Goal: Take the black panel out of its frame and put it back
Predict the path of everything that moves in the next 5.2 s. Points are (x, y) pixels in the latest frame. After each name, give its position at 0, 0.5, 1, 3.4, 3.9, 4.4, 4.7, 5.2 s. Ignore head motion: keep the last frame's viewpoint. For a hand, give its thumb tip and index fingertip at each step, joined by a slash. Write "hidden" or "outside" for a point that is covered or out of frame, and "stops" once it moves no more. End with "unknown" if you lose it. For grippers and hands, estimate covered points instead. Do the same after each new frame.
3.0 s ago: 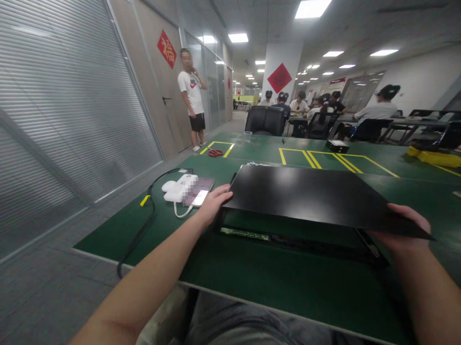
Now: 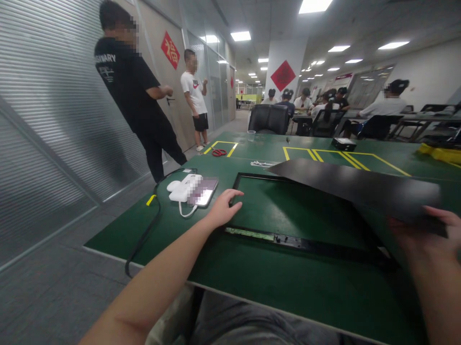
flat black panel: (359, 187) (321, 190) (287, 191) (295, 204) stops
left hand: (241, 204)/(244, 196) (229, 184)/(238, 186) (226, 187)/(232, 174) (237, 201)/(239, 193) (240, 210)/(237, 199) stops
right hand: (424, 210)/(430, 206) (410, 207)/(397, 195) (360, 211)/(355, 206) unknown

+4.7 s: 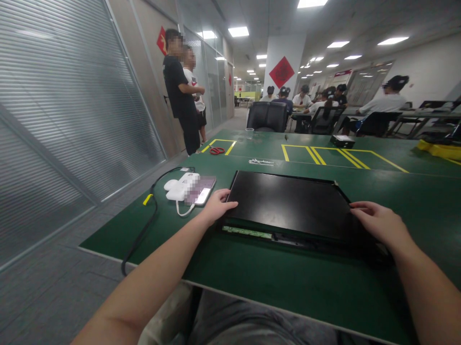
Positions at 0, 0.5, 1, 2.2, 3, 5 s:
left hand: (239, 205)/(237, 196) (238, 205)/(236, 196) (237, 203)/(235, 195) (229, 198)/(232, 198) (231, 197)/(232, 199) (228, 202)/(227, 198)

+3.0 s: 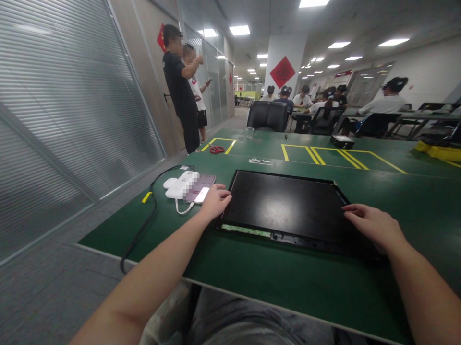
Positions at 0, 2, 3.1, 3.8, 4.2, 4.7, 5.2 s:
left hand: (230, 196)/(231, 197) (227, 200)/(227, 197) (234, 193)/(230, 185) (236, 193)/(228, 182) (238, 191)/(238, 185) stops
right hand: (347, 212)/(343, 212) (358, 210)/(355, 211) (356, 214)/(354, 215) (355, 214)/(353, 215) (354, 214)/(352, 214) (352, 214)/(351, 214) (351, 214)/(351, 211)

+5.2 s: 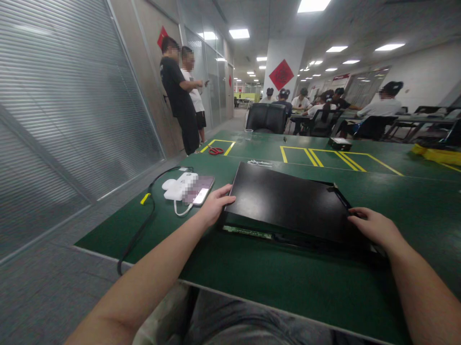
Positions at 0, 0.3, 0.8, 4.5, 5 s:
flat black panel: (289, 197) (292, 193) (297, 189) hidden (329, 184)
left hand: (237, 199)/(239, 187) (237, 200)/(239, 182) (228, 192)/(233, 177) (236, 209)/(240, 202) (228, 187)/(234, 187)

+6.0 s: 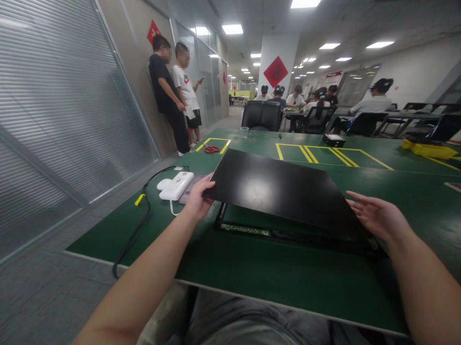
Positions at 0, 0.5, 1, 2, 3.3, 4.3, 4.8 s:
flat black panel: (278, 189) (279, 191) (282, 193) (287, 199) stops
left hand: (216, 184)/(222, 171) (228, 192)/(231, 179) (230, 195)/(232, 182) (237, 199)/(237, 191) (232, 207)/(231, 197) (233, 209)/(231, 200) (237, 218)/(231, 199)
right hand: (355, 200)/(347, 194) (355, 198)/(353, 190) (355, 198)/(350, 192) (348, 203)/(347, 205) (347, 206)/(345, 208) stops

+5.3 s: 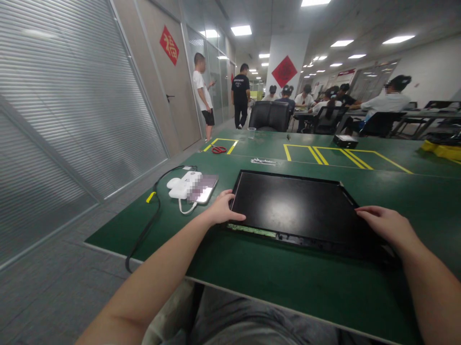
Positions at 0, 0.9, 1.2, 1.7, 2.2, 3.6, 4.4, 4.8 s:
left hand: (244, 219)/(239, 200) (245, 202)/(237, 189) (240, 210)/(240, 194) (241, 224)/(249, 209) (242, 222)/(250, 210) (231, 201)/(237, 195) (229, 202)/(237, 192) (230, 201)/(231, 195)

